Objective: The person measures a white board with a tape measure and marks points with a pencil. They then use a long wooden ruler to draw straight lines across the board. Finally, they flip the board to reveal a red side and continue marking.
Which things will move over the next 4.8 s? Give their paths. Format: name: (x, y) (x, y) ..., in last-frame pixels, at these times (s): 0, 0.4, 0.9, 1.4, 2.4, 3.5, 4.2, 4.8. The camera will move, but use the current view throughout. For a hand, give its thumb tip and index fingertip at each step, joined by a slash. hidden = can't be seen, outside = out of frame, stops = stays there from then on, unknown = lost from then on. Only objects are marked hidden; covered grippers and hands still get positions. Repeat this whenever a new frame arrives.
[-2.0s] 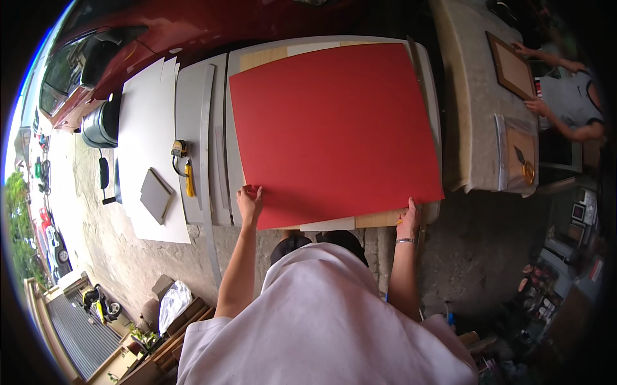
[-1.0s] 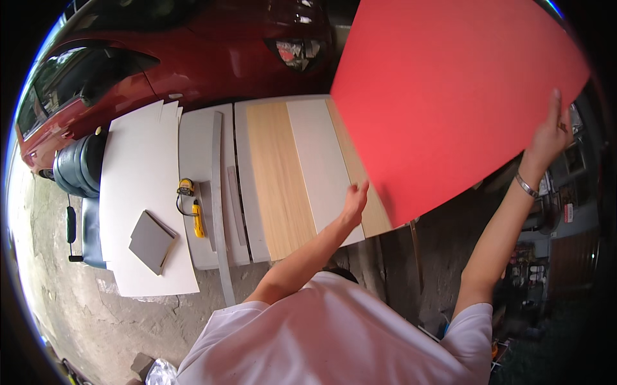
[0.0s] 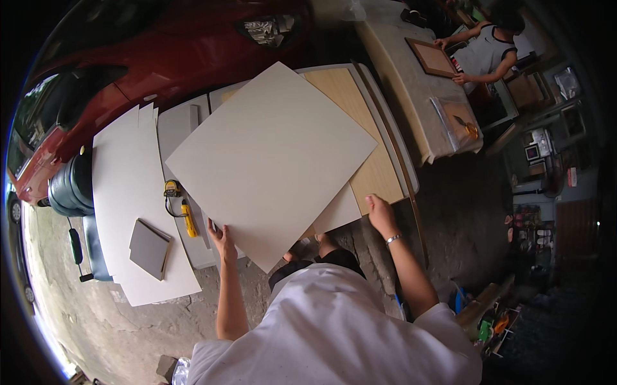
large red-and-white mat board: (272, 162) (274, 170) (301, 171) (304, 165) (313, 181) stops
yellow and black tape measure: (173, 189) (173, 189) (173, 189) (173, 189) (152, 201) (274, 195) (252, 188) (255, 188)
left hand: (224, 223)/(208, 217) (218, 238)/(202, 228) (224, 228)/(213, 220) (245, 217)/(230, 210) (158, 197)/(145, 200) (279, 191)/(261, 194) (265, 185)/(242, 188) (269, 182)/(247, 184)
right hand: (368, 198)/(368, 199) (409, 210)/(418, 207) (391, 191)/(397, 186) (399, 188)/(406, 188) (416, 226)/(425, 219) (389, 165)/(389, 164) (400, 140)/(397, 138) (339, 159)/(337, 157)

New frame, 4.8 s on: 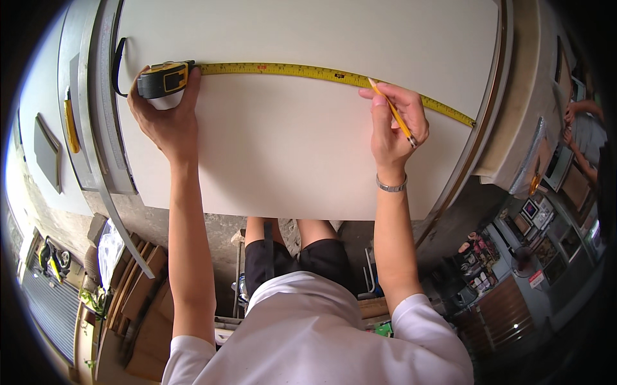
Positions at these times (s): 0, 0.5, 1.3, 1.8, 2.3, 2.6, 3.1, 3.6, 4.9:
yellow and black tape measure: (164, 80) (165, 81) (165, 81) (167, 81) (172, 81) (174, 81) (173, 81) (168, 114) (168, 118)
yellow pencil: (393, 113) (390, 107) (390, 106) (390, 106) (326, 94) (326, 94) (332, 95) (390, 151) (378, 149)
left hand: (198, 71)/(150, 69) (200, 70)/(151, 70) (201, 71)/(151, 70) (204, 71)/(151, 70) (209, 72)/(154, 70) (211, 73)/(156, 70) (210, 73)/(155, 70) (200, 106)/(152, 103) (198, 108)/(152, 107)
right hand: (379, 94)/(379, 90) (380, 95)/(370, 94) (380, 93)/(370, 94) (380, 93)/(368, 90) (315, 80)/(302, 83) (315, 81)/(302, 82) (321, 87)/(310, 85) (380, 137)/(373, 131) (369, 134)/(361, 132)

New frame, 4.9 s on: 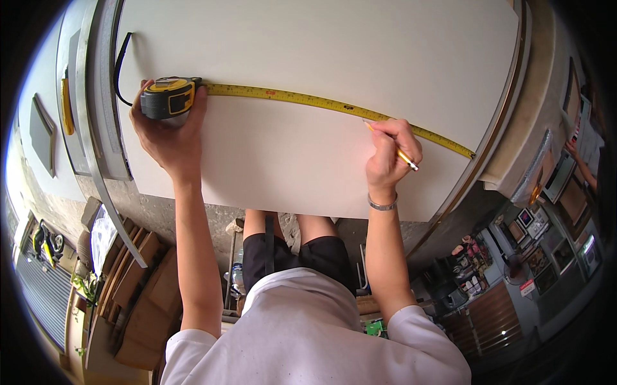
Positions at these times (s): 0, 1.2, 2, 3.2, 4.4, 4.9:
large red-and-white mat board: (313, 91) (313, 91) (313, 91) (358, 30) (329, 79) (321, 70)
yellow and black tape measure: (170, 98) (183, 102) (174, 105) outside (260, 250) (250, 259)
yellow pencil: (392, 146) (334, 135) hidden (495, 198) (472, 182) (449, 195)
left hand: (203, 89)/(153, 86) (215, 95)/(162, 86) (211, 95)/(152, 85) outside (268, 261)/(265, 232) (277, 275)/(243, 235)
right hand: (384, 131)/(376, 127) (324, 119)/(312, 117) (528, 233)/(531, 220) (514, 184)/(501, 185) (477, 162)/(477, 156) (453, 181)/(456, 171)

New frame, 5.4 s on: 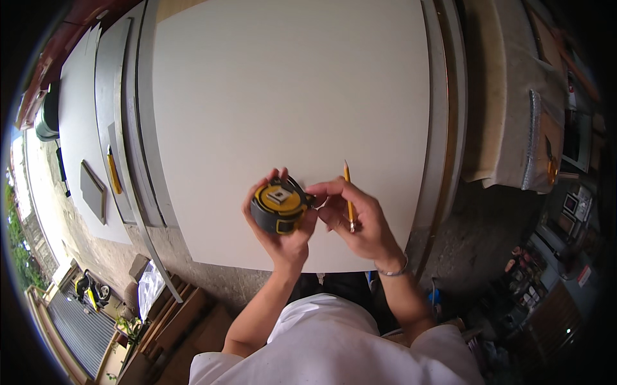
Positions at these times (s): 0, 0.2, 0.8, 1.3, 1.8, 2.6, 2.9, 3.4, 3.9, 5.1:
yellow and black tape measure: (281, 205) (214, 122) (200, 66) (201, 70) (200, 72) (197, 71) (196, 70) (200, 73) (203, 74) (206, 73)
yellow pencil: (349, 196) (427, 114) (466, 76) (396, 70) (397, 73) (400, 73) (404, 72) (335, 68) (286, 69) (287, 69)
left hand: (314, 207)/(257, 180) (247, 117)/(198, 113) (226, 66)/(187, 70) (226, 64)/(190, 69) (225, 65)/(192, 72) (222, 65)/(189, 74) (219, 65)/(183, 73) (224, 67)/(186, 74) stops
right hand: (321, 213)/(314, 196) (392, 124)/(397, 120) (447, 67)/(448, 58) (385, 59)/(381, 61) (390, 67)/(381, 68) (393, 67)/(386, 68) (397, 65)/(391, 66) (326, 61)/(318, 64) (279, 63)/(271, 67) (282, 63)/(272, 67)

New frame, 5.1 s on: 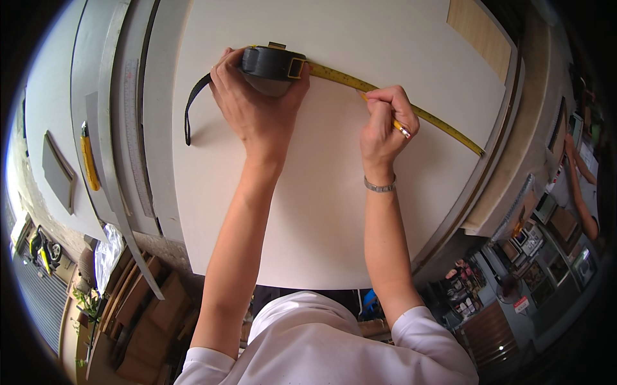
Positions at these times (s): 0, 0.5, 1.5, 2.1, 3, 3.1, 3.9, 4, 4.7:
large red-and-white mat board: (337, 125) (337, 125) (337, 125) (322, 169) (324, 180) stops
yellow and black tape measure: (274, 64) (257, 145) (214, 227) (227, 232) (224, 230) (224, 231) (229, 234) (229, 235) (237, 237)
yellow pencil: (388, 116) (472, 244) (394, 266) (405, 276) (407, 264) (401, 263) (397, 261) (398, 261) (405, 262)
left hand: (305, 67)/(247, 51) (290, 150)/(232, 128) (239, 222)/(199, 218) (248, 226)/(211, 224) (251, 224)/(208, 224) (250, 225)/(209, 224) (253, 227)/(214, 227) (253, 227)/(215, 227) (262, 230)/(220, 229)
right hand: (381, 101)/(371, 102) (476, 240)/(479, 226) (396, 260)/(397, 254) (406, 268)/(404, 269) (403, 255)/(401, 256) (398, 254)/(395, 255) (393, 252)/(390, 253) (394, 252)/(390, 253) (398, 255)/(394, 253)

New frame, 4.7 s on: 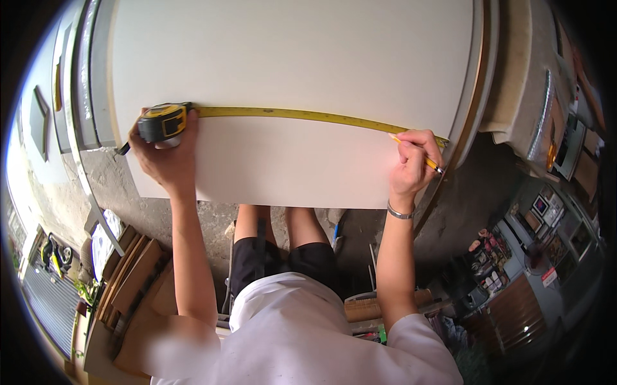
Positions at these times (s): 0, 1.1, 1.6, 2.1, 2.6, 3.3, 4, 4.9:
yellow and black tape measure: (163, 122) (182, 122) (182, 123) (183, 123) (179, 106) (165, 4) (165, 11) (167, 11)
yellow pencil: (417, 154) (289, 140) (290, 139) (291, 140) (371, 188) (453, 67) (406, 24) (411, 24)
left hand: (193, 109)/(147, 114) (207, 113)/(155, 111) (209, 113)/(157, 113) (208, 114)/(158, 113) (206, 97)/(157, 91) outside/(152, 8) outside/(152, 7) (197, 1)/(153, 7)
right hand: (404, 143)/(396, 138) (277, 124)/(268, 125) (277, 124)/(268, 125) (278, 124)/(269, 125) (358, 170)/(349, 163) (438, 50)/(436, 44) (393, 15)/(384, 13) (398, 15)/(388, 12)

